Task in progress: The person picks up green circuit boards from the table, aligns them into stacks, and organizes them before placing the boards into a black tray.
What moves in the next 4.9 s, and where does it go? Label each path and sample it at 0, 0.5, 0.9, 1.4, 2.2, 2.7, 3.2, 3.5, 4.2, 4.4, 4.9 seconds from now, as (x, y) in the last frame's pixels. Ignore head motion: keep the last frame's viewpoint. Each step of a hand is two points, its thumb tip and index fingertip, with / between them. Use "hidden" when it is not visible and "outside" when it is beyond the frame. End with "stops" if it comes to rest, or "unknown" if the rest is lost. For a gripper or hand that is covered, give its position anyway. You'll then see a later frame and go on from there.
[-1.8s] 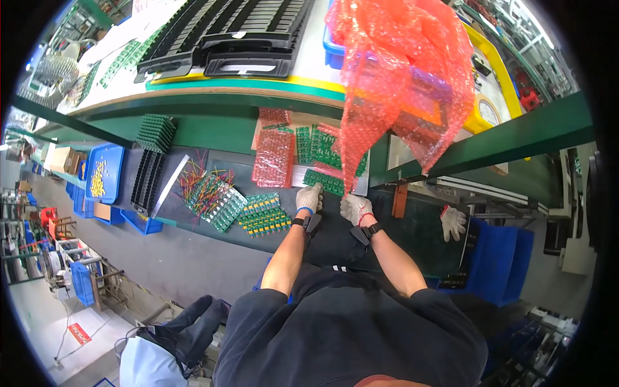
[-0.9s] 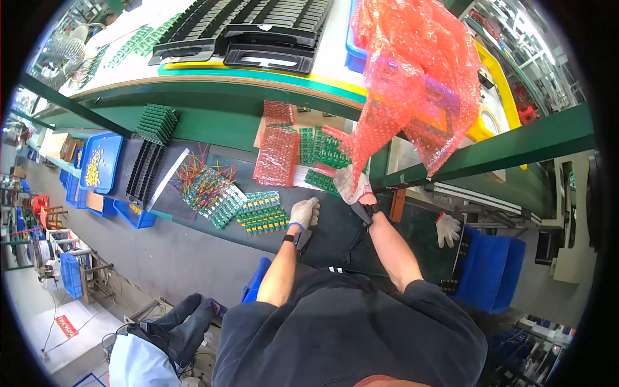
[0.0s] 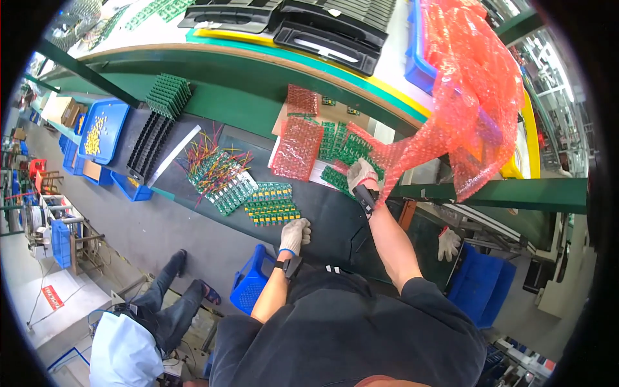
green circuit board panel: (356, 153) (349, 152) (349, 151) (359, 165) (357, 244) (360, 244) (360, 246) (361, 246) (352, 239) stops
left hand: (303, 220)/(308, 224) (310, 223)/(314, 227) (302, 227)/(307, 230) (311, 217)/(317, 218) (342, 225)/(342, 225) (343, 225)/(342, 221) (343, 221)/(343, 218) (336, 221)/(342, 216) (335, 226)/(335, 218) stops
right hand: (356, 159)/(351, 160) (354, 164)/(361, 135) (359, 165)/(364, 131) (353, 179)/(362, 150) (364, 225)/(352, 223) (365, 221)/(352, 217) (368, 223)/(356, 218) (370, 222)/(358, 216) (354, 227)/(352, 223) stops

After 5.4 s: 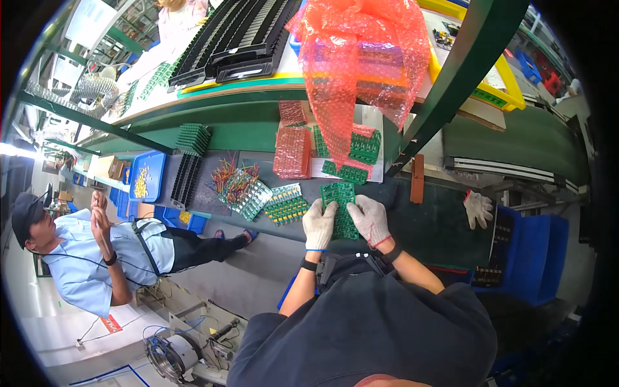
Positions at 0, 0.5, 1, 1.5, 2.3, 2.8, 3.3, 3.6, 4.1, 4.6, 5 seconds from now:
green circuit board panel: (340, 210) (347, 211) (340, 205) (334, 199) (335, 204) (338, 179) (337, 170) (341, 171) stops
green circuit board strip: hidden (324, 215) (313, 200) hidden hidden hidden hidden hidden hidden hidden hidden
left hand: (334, 205)/(332, 204) (321, 206)/(321, 204) (310, 201)/(315, 198) (322, 207)/(328, 201) (328, 211)/(329, 210) (338, 185)/(341, 183) (344, 175)/(346, 180) (347, 176)/(347, 183) (347, 176)/(346, 184) (342, 177)/(342, 184) (336, 169)/(326, 168)
right hand: (351, 207)/(354, 208) (352, 204)/(351, 206) (356, 200)/(347, 199) (346, 206)/(338, 206) (343, 210)/(335, 217) (366, 192)/(364, 194) (369, 178)/(366, 180) (372, 177)/(370, 181) (374, 179)/(370, 186) (371, 183)/(371, 185) (372, 184)/(371, 185)

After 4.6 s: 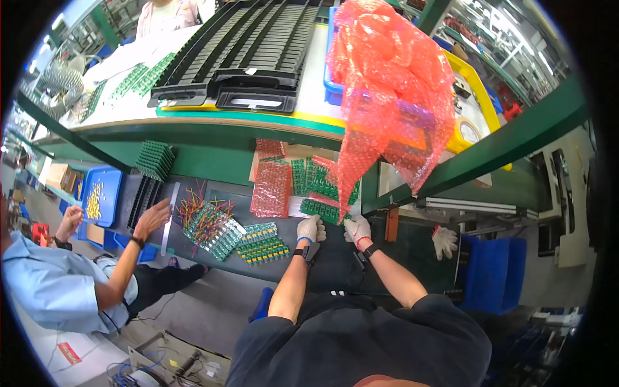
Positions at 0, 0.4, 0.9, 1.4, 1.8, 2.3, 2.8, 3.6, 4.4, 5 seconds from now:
green circuit board panel: (305, 176) (305, 176) (305, 176) (305, 176) (319, 174) (322, 180) (318, 231) (329, 246) stops
left hand: (318, 214)/(318, 221) (314, 207)/(303, 204) (312, 207)/(302, 203) (319, 206)/(309, 196) (322, 185)/(314, 182) (318, 191)/(311, 188) (305, 233)/(314, 229) (322, 238)/(326, 233) stops
right hand: (348, 221)/(348, 223) (348, 221)/(347, 222) (345, 222)/(343, 221) (351, 192)/(350, 194) (349, 193)/(351, 190) (353, 194)/(354, 190) (348, 237)/(345, 230) (343, 234)/(335, 229) (346, 232)/(336, 231) (348, 233)/(337, 230)

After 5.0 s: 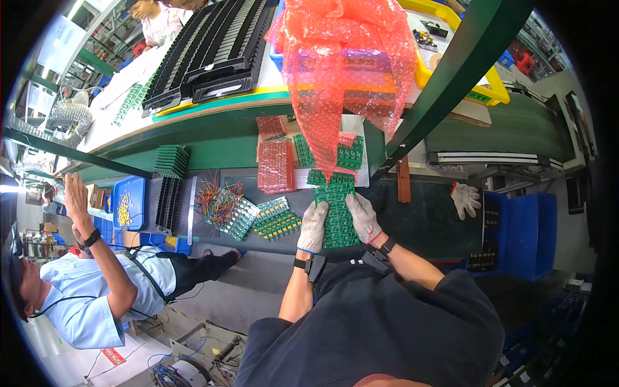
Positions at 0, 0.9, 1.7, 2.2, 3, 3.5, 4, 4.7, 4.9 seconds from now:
left hand: (324, 204)/(329, 201) (320, 197)/(321, 188) (321, 197)/(324, 192) (323, 199)/(328, 194) (325, 201)/(330, 195) (322, 197)/(328, 192) stops
right hand: (349, 197)/(340, 196) (349, 190)/(343, 186) (353, 192)/(344, 188) (353, 196)/(345, 190) (354, 196)/(344, 192) (355, 184)/(349, 185) (351, 188)/(346, 195) stops

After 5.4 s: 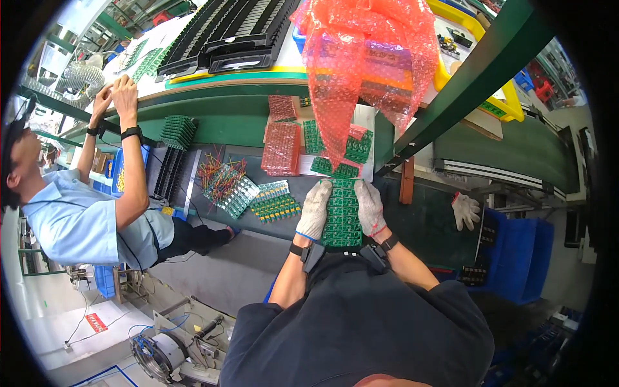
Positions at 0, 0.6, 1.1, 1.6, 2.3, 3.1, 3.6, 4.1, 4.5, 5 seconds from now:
left hand: (325, 191)/(328, 182) (324, 193)/(329, 180) (324, 195)/(330, 182) (326, 188)/(332, 191) (329, 186)/(336, 192) (330, 189)/(338, 190) (326, 182)/(332, 183) (327, 184)/(329, 177) (327, 183)/(331, 178) (325, 184)/(334, 180)

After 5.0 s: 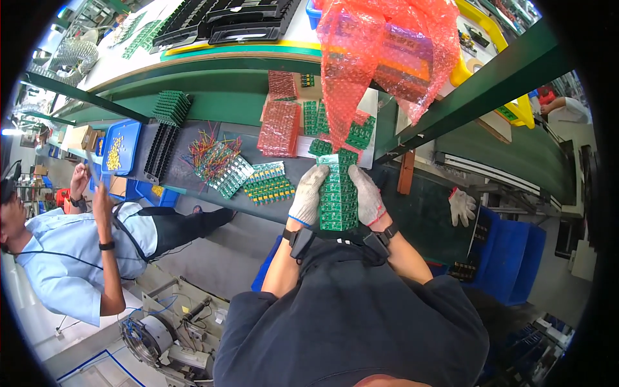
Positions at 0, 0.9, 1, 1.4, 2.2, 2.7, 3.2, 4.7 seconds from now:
green circuit board panel: (337, 193) (336, 196) (336, 196) (319, 188) (307, 178) (311, 173) (326, 163) hidden
green circuit board strip: hidden hidden hidden (354, 191) (336, 151) (328, 156) (343, 157) hidden
left hand: (325, 169)/(334, 165) (325, 173)/(333, 170) (326, 173)/(335, 171) (308, 175)/(312, 173) (292, 174)/(296, 173) (298, 165)/(302, 164) (323, 152)/(322, 151) (326, 147)/(329, 156)
right hand: (354, 167)/(341, 166) (352, 167)/(341, 170) (350, 171)/(337, 172) (365, 175)/(356, 177) (340, 152)/(336, 149) (338, 157)/(331, 159) (337, 172)/(335, 167) (348, 136)/(354, 125)

